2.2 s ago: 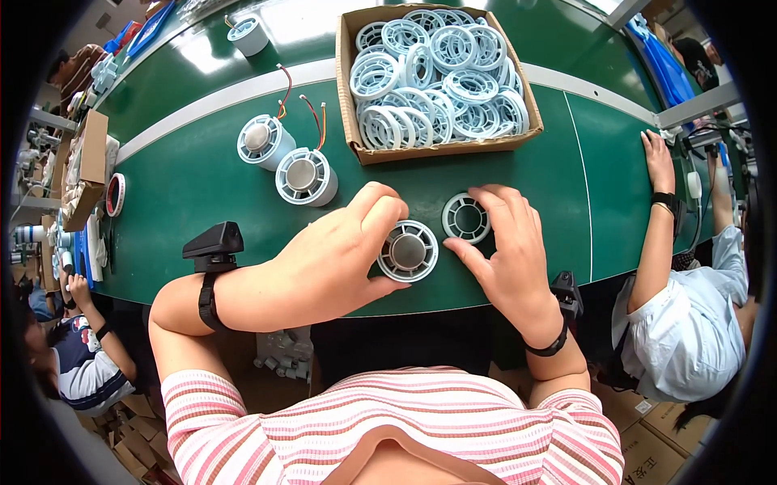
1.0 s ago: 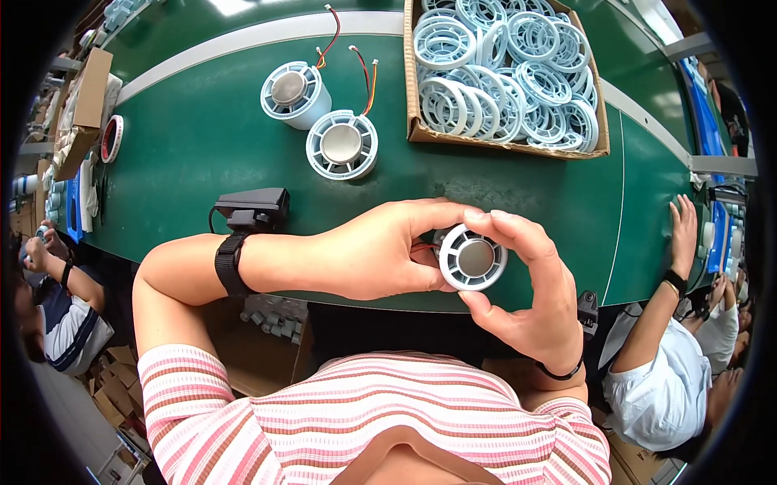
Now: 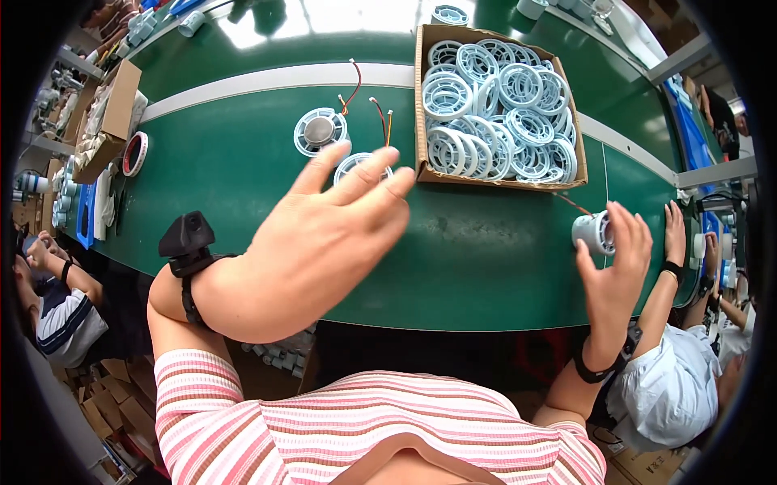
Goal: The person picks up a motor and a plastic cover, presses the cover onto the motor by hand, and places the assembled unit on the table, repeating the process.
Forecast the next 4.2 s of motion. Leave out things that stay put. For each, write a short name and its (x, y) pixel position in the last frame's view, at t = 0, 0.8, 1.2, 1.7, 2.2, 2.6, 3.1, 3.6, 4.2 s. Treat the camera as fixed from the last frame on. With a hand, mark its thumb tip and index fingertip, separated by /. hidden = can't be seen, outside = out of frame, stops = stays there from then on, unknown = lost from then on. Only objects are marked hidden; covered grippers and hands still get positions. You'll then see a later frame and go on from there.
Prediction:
light blue motor with wires: (591, 233) (666, 243) hidden hidden hidden hidden hidden hidden hidden
light blue motor with wires: (358, 172) (432, 265) (428, 261) (428, 242) (442, 252) (445, 256) (447, 260) stops
light blue plastic ring cover: hidden hidden (515, 228) (483, 246) (468, 259) (445, 257) (451, 261) stops
left hand: (374, 246)/(418, 215) (421, 294)/(454, 232) (424, 291)/(445, 226) (425, 279)/(444, 218) (437, 292)/(462, 234) (431, 290)/(462, 236) (443, 296)/(469, 232) (443, 298)/(468, 238) (445, 272)/(462, 237)
right hand: (592, 242)/(608, 204) (528, 128)/(532, 108) (540, 234)/(541, 221) (482, 269)/(492, 229) (461, 285)/(482, 216) (445, 289)/(456, 212) (450, 294)/(465, 240) (444, 300)/(464, 237) (443, 297)/(463, 237)

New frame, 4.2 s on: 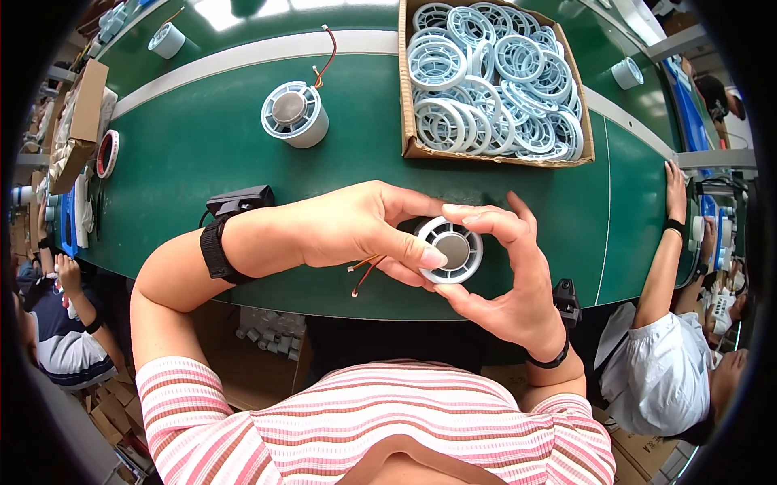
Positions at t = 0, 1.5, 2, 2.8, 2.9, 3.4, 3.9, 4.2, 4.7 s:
light blue motor with wires: (446, 249) (665, 225) hidden hidden hidden hidden hidden hidden hidden
light blue motor with wires: (294, 114) (407, 248) (439, 241) (441, 256) (439, 257) (440, 258) (478, 263) (624, 228) hidden
light blue plastic ring cover: hidden (497, 242) (504, 232) (446, 257) (445, 257) (444, 258) (486, 262) hidden hidden
left hand: (444, 260)/(460, 217) (381, 281)/(427, 216) (426, 280)/(460, 215) (425, 284)/(460, 227) (423, 283)/(458, 231) (439, 260)/(452, 236) (442, 262)/(458, 225) (444, 251)/(457, 214) (427, 233)/(432, 232)
right hand: (442, 284)/(463, 221) (524, 223)/(519, 193) (485, 261)/(505, 208) (444, 292)/(458, 211) (442, 294)/(455, 216) (442, 296)/(451, 221) (481, 282)/(487, 232) (606, 233)/(625, 198) (544, 179)/(576, 122)

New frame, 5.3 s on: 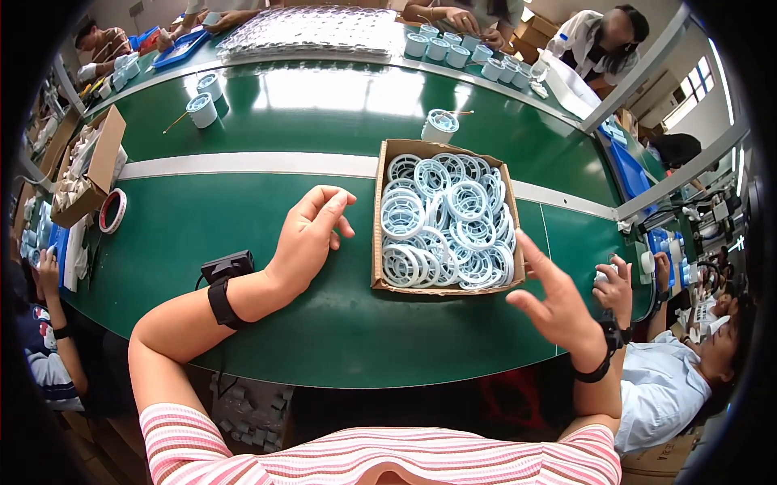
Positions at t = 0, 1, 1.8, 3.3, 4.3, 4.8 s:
light blue motor with wires: (439, 126) (435, 57) (430, 53) (430, 53) hidden hidden
light blue motor with wires: hidden hidden (487, 77) (300, 309) (386, 348) (398, 340)
light blue plastic ring cover: hidden hidden hidden hidden (477, 280) (434, 330)
left hand: (341, 195)/(352, 201) (365, 190)/(373, 185) (382, 222)/(368, 155) (304, 141)/(314, 137) (369, 370)/(406, 336) (395, 365)/(417, 313)
right hand: (511, 289)/(523, 231) (428, 68)/(442, 43) (476, 78)/(495, 71) (320, 335)/(303, 296) (494, 264)/(492, 248) (435, 345)/(447, 309)

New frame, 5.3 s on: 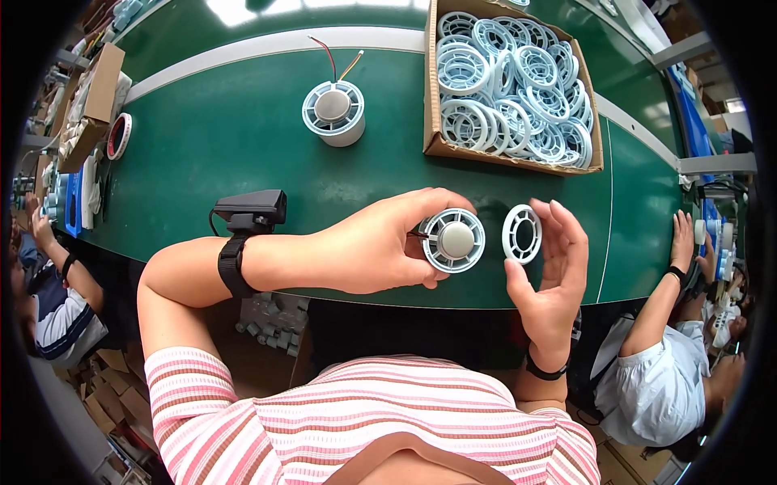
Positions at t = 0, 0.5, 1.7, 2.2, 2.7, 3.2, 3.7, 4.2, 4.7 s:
light blue motor with wires: (453, 240) (454, 246) (457, 256) hidden hidden hidden hidden hidden hidden
light blue motor with wires: (334, 113) (334, 113) (334, 113) (347, 132) (408, 219) (435, 223) (440, 233) (455, 240) (454, 255)
light blue plastic ring cover: (521, 234) (458, 248) (458, 257) hidden hidden hidden hidden hidden hidden
light blue plastic ring cover: hidden hidden hidden hidden (564, 114) (498, 223) (493, 229) (460, 242) (456, 258)
left hand: (440, 273)/(469, 214) (438, 281)/(475, 224) (454, 264)/(472, 221) (318, 149)/(379, 100) (406, 261)/(425, 191) (424, 266)/(451, 196) (419, 269)/(456, 209) (439, 267)/(470, 210) (434, 283)/(471, 233)
right hand: (496, 266)/(536, 205) (460, 283)/(481, 196) (453, 281)/(455, 229) (596, 161)/(600, 139) (564, 153)/(572, 124) (493, 253)/(501, 220) (482, 254)/(492, 214) (453, 275)/(498, 203) (460, 289)/(470, 218)

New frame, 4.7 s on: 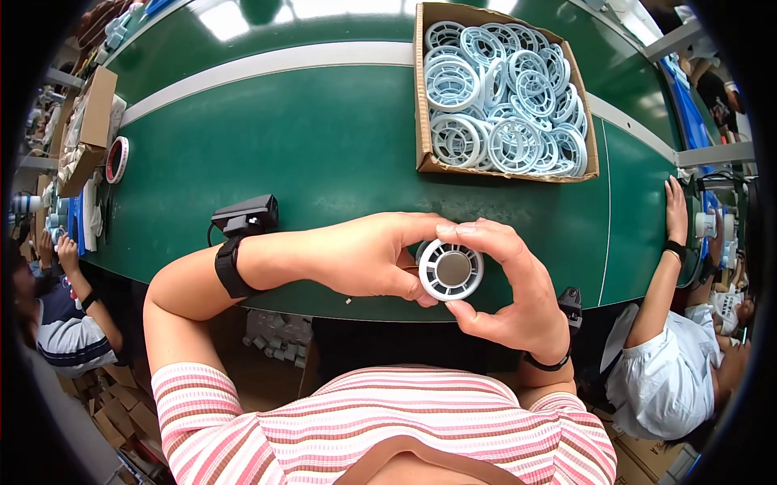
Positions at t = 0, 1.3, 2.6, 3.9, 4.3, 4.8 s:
light blue motor with wires: (447, 267) (447, 279) (673, 205) hidden hidden hidden
light blue plastic ring cover: (450, 268) (449, 280) (681, 205) hidden hidden hidden
left hand: (429, 295)/(465, 242) (433, 297)/(464, 257) (350, 75)/(360, 80) (414, 27)/(429, 40) (419, 29)/(430, 39) (421, 43)/(442, 38)
right hand: (455, 299)/(460, 231) (456, 311)/(447, 249) (592, 133)/(585, 100) outside outside outside

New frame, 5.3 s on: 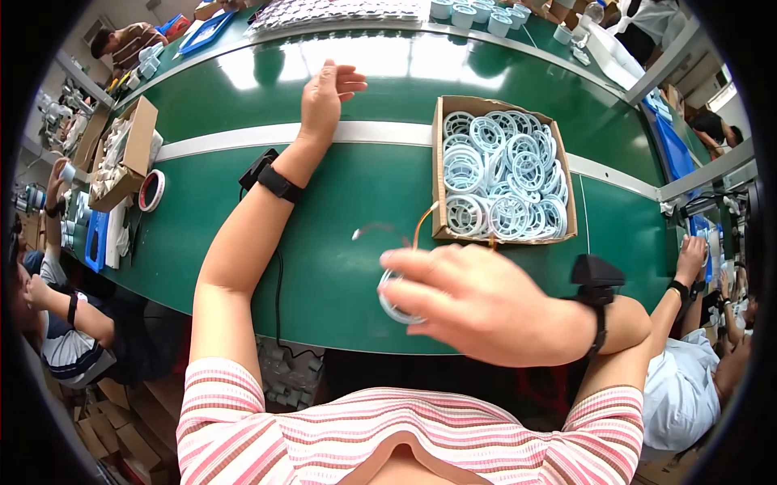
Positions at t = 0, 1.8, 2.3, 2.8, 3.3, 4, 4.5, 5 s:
light blue motor with wires: hidden (424, 277) (438, 285) (446, 292) (452, 302) (450, 305) (455, 305) (451, 294)
light blue motor with wires: (402, 296) (327, 227) stops
light blue plastic ring cover: hidden (490, 259) (476, 286) (471, 290) (503, 275) (503, 275) (503, 275) (467, 298)
left hand: (326, 61)/(354, 70) (428, 310)/(440, 260) (435, 312)/(446, 260) (439, 322)/(461, 269) (446, 327)/(465, 271) (448, 327)/(463, 278) (446, 321)/(468, 277) (453, 321)/(464, 271)
right hand: (426, 314)/(397, 278) (503, 271)/(498, 256) (474, 309)/(482, 277) (470, 316)/(487, 261) (498, 303)/(505, 269) (465, 319)/(470, 302) (505, 290)/(517, 260) (467, 321)/(482, 268)

